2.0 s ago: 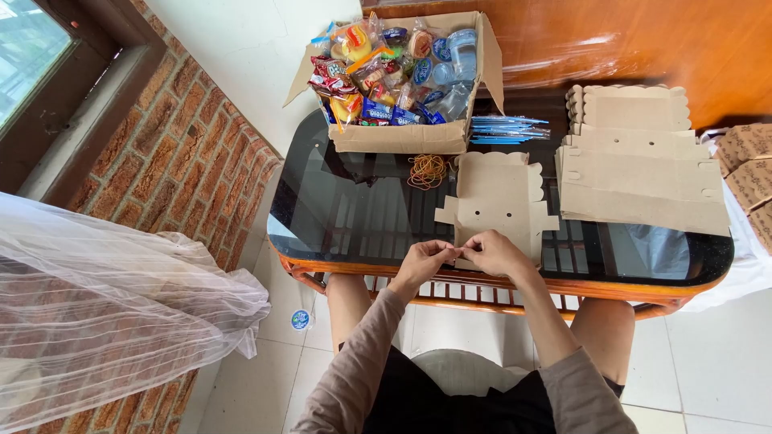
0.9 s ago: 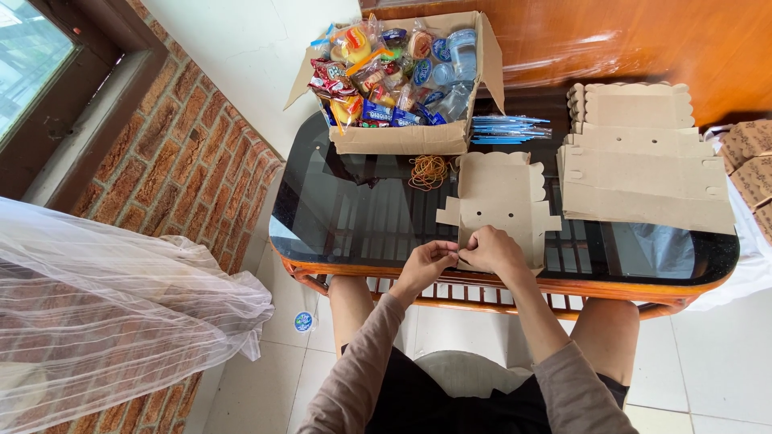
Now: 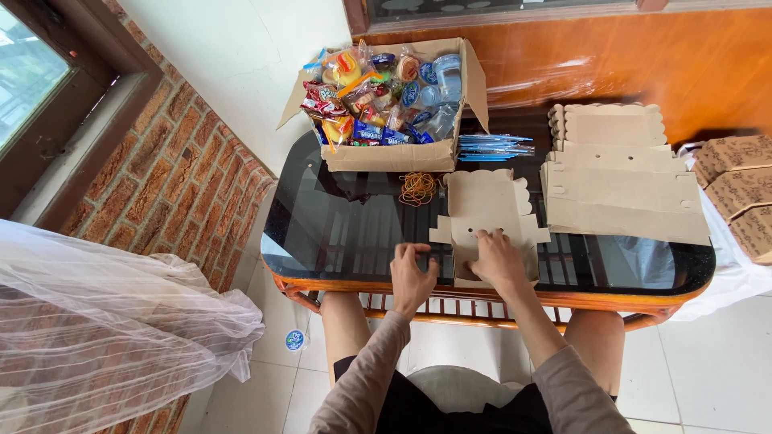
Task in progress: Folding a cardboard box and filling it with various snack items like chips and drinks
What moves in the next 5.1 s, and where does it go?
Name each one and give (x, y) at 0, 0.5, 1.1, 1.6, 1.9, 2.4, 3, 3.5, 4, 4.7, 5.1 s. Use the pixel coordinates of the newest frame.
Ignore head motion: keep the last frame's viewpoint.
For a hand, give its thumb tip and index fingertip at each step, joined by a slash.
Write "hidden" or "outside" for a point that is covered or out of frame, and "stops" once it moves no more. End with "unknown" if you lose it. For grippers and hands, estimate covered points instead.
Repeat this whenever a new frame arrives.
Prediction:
left hand: (431, 263)/(428, 252) (432, 255)/(435, 236) (435, 241)/(448, 219) (430, 241)/(440, 241) (439, 237)/(448, 226) (442, 238)/(447, 222) (442, 238)/(447, 221) (442, 240)/(445, 222) (440, 238)/(445, 224) (473, 236)/(485, 225) (508, 281)/(506, 282)
right hand: (467, 265)/(478, 241) (454, 267)/(468, 234) (456, 267)/(462, 236) (455, 267)/(460, 237) (463, 265)/(464, 241) (540, 253)/(542, 238) (540, 279)/(511, 240) (534, 252)/(510, 221) (512, 247)/(512, 240) (505, 213)/(518, 233) (502, 228)/(520, 233)

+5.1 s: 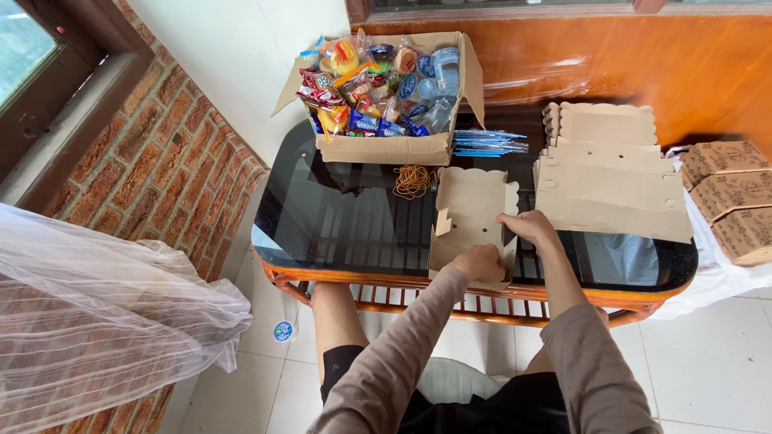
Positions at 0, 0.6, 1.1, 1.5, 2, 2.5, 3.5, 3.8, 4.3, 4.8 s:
left hand: (499, 273)/(497, 274) (495, 266)/(489, 263) (504, 253)/(490, 256) (497, 261)/(492, 268) (511, 232)/(499, 259) (508, 231)/(503, 246) (504, 230)/(500, 239) (504, 231)/(499, 239) stops
right hand: (495, 220)/(512, 226) (502, 219)/(505, 226) (499, 221)/(508, 217) (503, 214)/(506, 218) (504, 204)/(513, 220) (516, 212)/(522, 221) (517, 236)/(528, 240) (507, 229)/(515, 238) (502, 235)/(515, 240) (502, 236)/(514, 239)

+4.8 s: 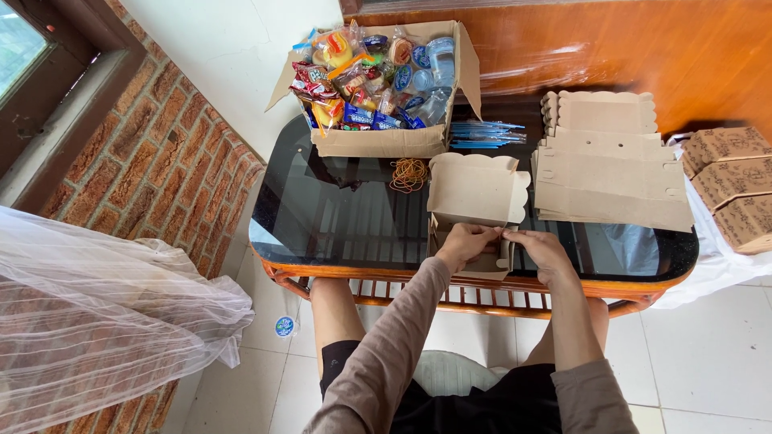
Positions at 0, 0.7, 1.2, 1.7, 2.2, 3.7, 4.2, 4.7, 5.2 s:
left hand: (500, 227)/(493, 235) (504, 234)/(499, 238) (502, 236)/(501, 239) (503, 233)/(504, 242) (512, 219)/(503, 245) (438, 230)/(440, 232) (436, 228)/(439, 237) stops
right hand: (500, 231)/(513, 233) (513, 231)/(515, 233) (505, 232)/(510, 233) (507, 223)/(518, 232) (505, 223)/(512, 233) (439, 221)/(440, 227) (434, 223)/(438, 236) (430, 220)/(441, 233) (436, 220)/(444, 230)

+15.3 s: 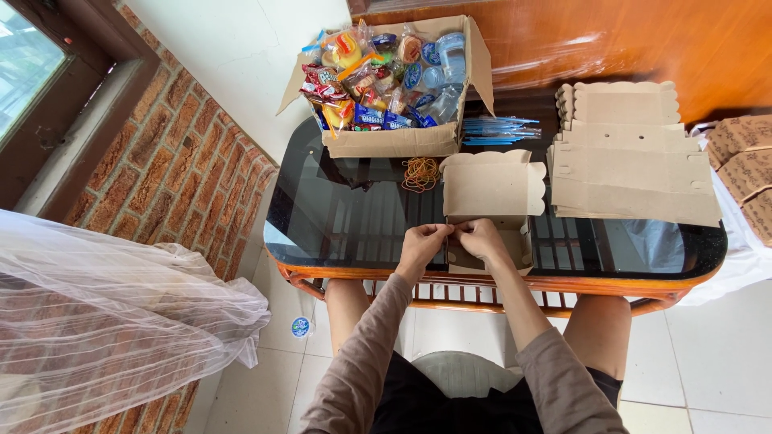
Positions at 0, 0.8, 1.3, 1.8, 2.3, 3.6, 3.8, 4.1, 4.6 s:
brown cardboard snack box with scalloped lid: (487, 216) (493, 217) (495, 217) (484, 225) (488, 228) (467, 226) stops
left hand: (451, 228)/(450, 231) (434, 188)/(434, 196) (538, 158)/(532, 141) (528, 175)/(531, 175) (528, 180)/(535, 157) (521, 206)/(518, 216) (514, 207)/(512, 215) (508, 187)/(504, 196) (509, 185)/(514, 176)
right hand: (453, 232)/(455, 232) (583, 163)/(572, 160) (553, 191)/(540, 190) (526, 189)/(518, 189) (535, 165)/(529, 171) (513, 224)/(509, 231) (512, 225)/(512, 231) (509, 225)/(511, 227) (508, 225)/(510, 224)

